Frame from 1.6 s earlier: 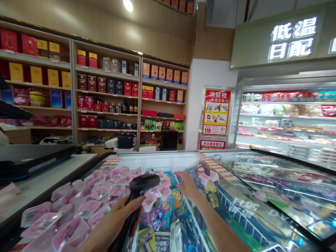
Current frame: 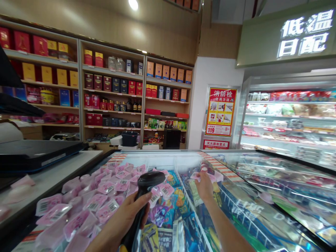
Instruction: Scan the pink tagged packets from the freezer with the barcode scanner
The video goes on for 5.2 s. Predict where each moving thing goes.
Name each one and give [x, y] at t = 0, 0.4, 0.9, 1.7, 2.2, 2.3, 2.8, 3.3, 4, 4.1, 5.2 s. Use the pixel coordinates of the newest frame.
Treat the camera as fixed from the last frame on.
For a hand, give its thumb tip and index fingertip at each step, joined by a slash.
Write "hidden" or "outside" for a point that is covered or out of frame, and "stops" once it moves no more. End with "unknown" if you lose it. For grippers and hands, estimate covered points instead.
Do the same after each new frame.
black barcode scanner: [144, 189] [143, 189] [147, 191] [145, 191] [144, 190] [143, 190] [147, 191] [142, 189] [138, 187] stops
pink tagged packet: [166, 190] [166, 190] [174, 184] [191, 178] [196, 180] [196, 180] [196, 180] hidden hidden hidden hidden
pink tagged packet: hidden hidden hidden [160, 189] [160, 189] [160, 188] [176, 177] [186, 176] [190, 180] [190, 180] hidden
pink tagged packet: hidden hidden hidden [165, 174] [165, 174] [165, 174] [165, 174] [165, 174] [163, 174] [163, 174] [189, 176]
left hand: [152, 192]/[149, 209] [151, 191]/[148, 205] [153, 193]/[150, 209] [153, 192]/[148, 210] [150, 191]/[147, 209] [150, 191]/[146, 208] [153, 193]/[149, 214] [149, 191]/[146, 207] [145, 189]/[141, 206] [144, 188]/[141, 204] [145, 191]/[142, 209]
right hand: [198, 180]/[197, 177] [189, 176]/[190, 171] [176, 189]/[174, 178] [191, 183]/[193, 173] [173, 181]/[173, 178] [164, 186]/[162, 184] [180, 177]/[181, 179] [190, 177]/[191, 178] [165, 180]/[170, 169] [162, 180]/[168, 167] [190, 180]/[191, 174]

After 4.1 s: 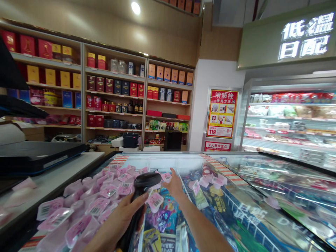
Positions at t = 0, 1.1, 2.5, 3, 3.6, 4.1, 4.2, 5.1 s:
black barcode scanner: [142, 191] [143, 193] [150, 196] [139, 192] [135, 190] [144, 194] [145, 195] [136, 190]
pink tagged packet: [166, 177] [193, 179] [195, 179] hidden hidden hidden hidden hidden
pink tagged packet: [155, 201] [155, 201] [179, 183] [191, 179] [192, 181] [192, 181] [192, 181] hidden
pink tagged packet: hidden hidden hidden hidden [156, 184] [173, 182] [173, 181] [190, 179]
left hand: [149, 192]/[145, 209] [150, 195]/[147, 214] [156, 199]/[151, 220] [147, 193]/[144, 208] [143, 191]/[139, 206] [150, 196]/[147, 211] [151, 197]/[148, 214] [144, 190]/[141, 206]
right hand: [165, 183]/[171, 169] [193, 183]/[194, 176] [179, 187]/[179, 178] [190, 183]/[194, 175] [158, 190]/[154, 176] [176, 187]/[176, 176] [177, 187]/[176, 176] [188, 181]/[187, 174]

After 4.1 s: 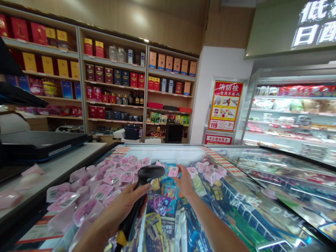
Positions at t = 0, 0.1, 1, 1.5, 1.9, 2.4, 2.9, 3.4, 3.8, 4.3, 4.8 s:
black barcode scanner: [145, 182] [146, 183] [138, 178] [137, 175] [140, 178] [147, 183] [143, 180] [134, 176] [137, 177] [145, 181] [140, 179]
pink tagged packet: [173, 172] [174, 171] [190, 169] [193, 171] [193, 171] hidden hidden hidden hidden hidden hidden
pink tagged packet: hidden hidden [160, 167] [159, 165] [167, 168] [179, 168] [186, 170] [191, 177] [191, 177] [191, 177] hidden
pink tagged packet: hidden hidden hidden hidden hidden hidden hidden [148, 178] [150, 180] [171, 169] [186, 168]
left hand: [151, 184]/[148, 197] [152, 184]/[149, 200] [146, 178]/[142, 193] [146, 178]/[140, 192] [148, 180]/[144, 194] [153, 184]/[148, 202] [149, 181]/[147, 194] [143, 177]/[140, 188] [145, 178]/[142, 191] [150, 184]/[148, 196] [148, 181]/[145, 193]
right hand: [176, 176]/[176, 166] [177, 176]/[177, 167] [188, 171]/[188, 165] [163, 171]/[161, 159] [169, 173]/[169, 166] [178, 174]/[180, 169] [187, 173]/[191, 164] [161, 185]/[162, 170] [150, 187]/[152, 177] [173, 173]/[178, 165] [186, 171]/[188, 167]

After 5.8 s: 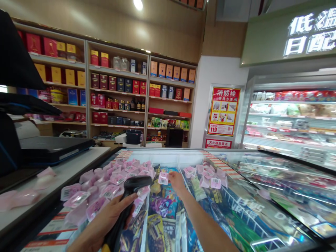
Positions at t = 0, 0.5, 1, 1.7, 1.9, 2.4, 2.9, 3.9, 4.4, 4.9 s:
black barcode scanner: [132, 192] [148, 193] [127, 191] [113, 202] [124, 202] [119, 194] [97, 186] [136, 178] [149, 189] [141, 187]
pink tagged packet: [163, 178] [177, 178] [188, 174] [186, 183] [186, 183] hidden hidden hidden hidden hidden
pink tagged packet: hidden hidden [143, 191] [148, 188] [160, 185] hidden hidden hidden hidden hidden
pink tagged packet: hidden hidden [135, 208] [135, 208] [135, 208] [135, 208] [135, 208] [163, 192] [177, 179] [192, 176]
left hand: [139, 192]/[133, 207] [155, 193]/[151, 211] [136, 191]/[130, 205] [121, 202]/[114, 218] [132, 203]/[126, 224] [127, 196]/[123, 210] [103, 192]/[102, 202] [140, 180]/[140, 190] [154, 191]/[150, 207] [149, 187]/[143, 202]
right hand: [169, 176]/[166, 177] [182, 175]/[179, 177] [193, 172]/[191, 173] [150, 193]/[150, 179] [163, 188]/[162, 174] [180, 180]/[178, 172] [84, 233]/[84, 226] [165, 200]/[162, 180] [174, 182]/[177, 175] [187, 178]/[191, 174]

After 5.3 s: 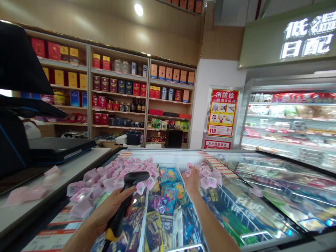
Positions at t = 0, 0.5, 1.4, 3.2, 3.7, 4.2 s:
black barcode scanner: [131, 185] [129, 186] [144, 184] [142, 182] [127, 182] [126, 184]
pink tagged packet: [150, 183] [149, 184] [181, 174] hidden hidden hidden
left hand: [139, 186]/[133, 199] [135, 187]/[129, 201] [150, 186]/[145, 198] [149, 183]/[145, 197] [134, 183]/[129, 197] [133, 185]/[128, 199]
right hand: [185, 173]/[189, 168] [154, 188]/[151, 178] [182, 178]/[184, 177] unknown

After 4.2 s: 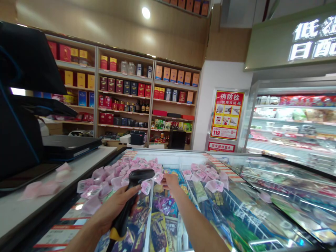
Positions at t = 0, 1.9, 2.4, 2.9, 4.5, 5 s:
black barcode scanner: [135, 183] [129, 188] [149, 187] [161, 187] [129, 185] [142, 183]
pink tagged packet: [159, 178] [183, 177] hidden hidden hidden hidden
left hand: [142, 184]/[138, 198] [136, 189]/[132, 204] [156, 189]/[150, 204] [166, 189]/[161, 202] [134, 186]/[131, 202] [147, 184]/[143, 197]

